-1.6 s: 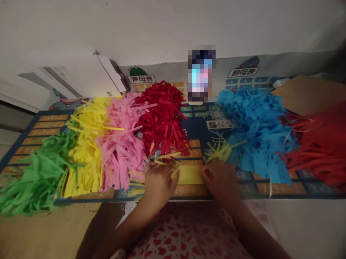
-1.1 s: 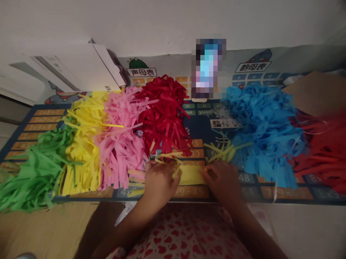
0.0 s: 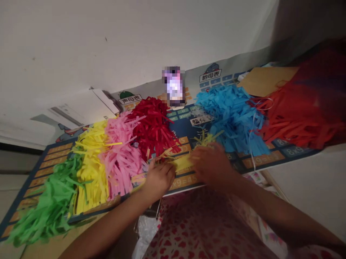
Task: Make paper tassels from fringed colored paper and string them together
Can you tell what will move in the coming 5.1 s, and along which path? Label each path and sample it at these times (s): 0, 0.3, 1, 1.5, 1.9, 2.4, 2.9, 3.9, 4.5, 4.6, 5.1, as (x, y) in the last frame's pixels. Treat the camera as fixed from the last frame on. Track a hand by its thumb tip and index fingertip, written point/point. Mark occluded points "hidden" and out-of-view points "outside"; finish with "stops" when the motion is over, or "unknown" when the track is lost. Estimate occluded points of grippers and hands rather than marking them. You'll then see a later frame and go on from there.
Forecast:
left hand: (175, 171)/(177, 169) (174, 172)/(177, 171) (167, 165)/(166, 171) (167, 163)/(165, 169) (170, 170)/(174, 167) (174, 165)/(173, 166) (166, 168)/(167, 167) (169, 170)/(175, 166) (173, 164)/(175, 164) (173, 165)/(175, 163) (168, 168)/(171, 168)
right hand: (194, 164)/(188, 162) (203, 164)/(198, 165) (192, 159)/(198, 164) (192, 157)/(199, 163) (195, 160)/(193, 162) (183, 163)/(185, 164) (196, 160)/(197, 161) (190, 164)/(189, 166) (185, 160)/(186, 163) (183, 162)/(186, 164) (189, 162)/(188, 165)

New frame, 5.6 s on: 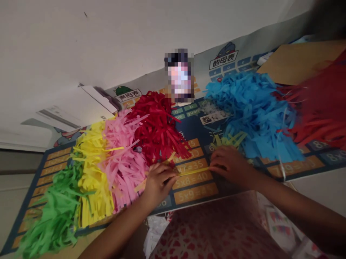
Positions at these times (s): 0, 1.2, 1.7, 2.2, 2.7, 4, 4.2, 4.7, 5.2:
yellow fringed paper sheet: (194, 171) (194, 166) (197, 216) (192, 216) (188, 204) (185, 188) (186, 187) (186, 186) (183, 183)
left hand: (178, 176)/(178, 176) (192, 171)/(189, 176) (200, 183)/(197, 183) (199, 179)/(203, 181) (197, 164)/(199, 164) (182, 149)/(184, 154) (183, 149)/(185, 152) (184, 151)/(187, 152) (182, 148)/(187, 150)
right hand: (208, 167)/(212, 168) (198, 170)/(201, 172) (201, 186)/(198, 177) (206, 180)/(215, 175) (199, 162)/(205, 166) (211, 121)/(208, 121) (213, 121)/(211, 123) (198, 137)/(197, 139) (192, 147)/(190, 147)

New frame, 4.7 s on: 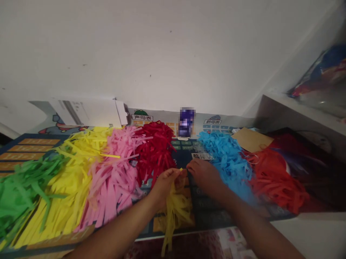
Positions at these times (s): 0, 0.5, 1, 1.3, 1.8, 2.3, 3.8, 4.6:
right hand: (191, 168)/(189, 169) (187, 172)/(186, 172) (184, 174)/(180, 174) (184, 171)/(181, 170) (186, 171)/(183, 170) (186, 173)/(187, 172) (185, 173)/(184, 174) (186, 174)/(186, 176)

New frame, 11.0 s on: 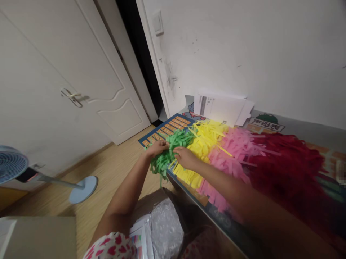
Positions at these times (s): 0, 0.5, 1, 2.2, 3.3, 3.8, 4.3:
green fringed paper sheet: (169, 146) (169, 148) (169, 143) (179, 56) outside outside outside
left hand: (170, 148)/(169, 149) (170, 147)/(169, 148) (168, 147)/(168, 145) (186, 7)/(193, 16) outside outside outside
right hand: (175, 155)/(172, 152) (173, 149)/(174, 153) (175, 149)/(174, 154) (170, 151)/(174, 153) outside outside outside

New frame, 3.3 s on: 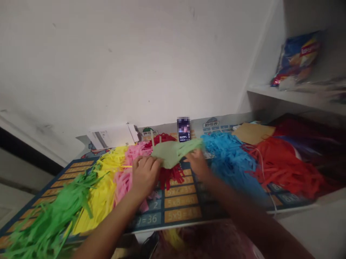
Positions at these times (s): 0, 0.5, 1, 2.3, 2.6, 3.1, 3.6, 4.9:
green fringed paper sheet: (170, 153) (185, 178) (187, 186) (185, 195) (186, 194) (185, 195) (184, 192) (184, 190)
left hand: (159, 163)/(161, 162) (183, 187)/(184, 184) (178, 198)/(181, 203) (175, 191)/(173, 194) (175, 190)/(173, 193) (174, 190)/(172, 189) (172, 201)/(178, 197) (172, 188)/(169, 195)
right hand: (185, 151)/(184, 147) (195, 194)/(191, 183) (205, 192)/(195, 187) (193, 188)/(199, 194) (193, 188)/(199, 193) (195, 187)/(198, 189) (192, 208)/(190, 193) (194, 187)/(200, 191)

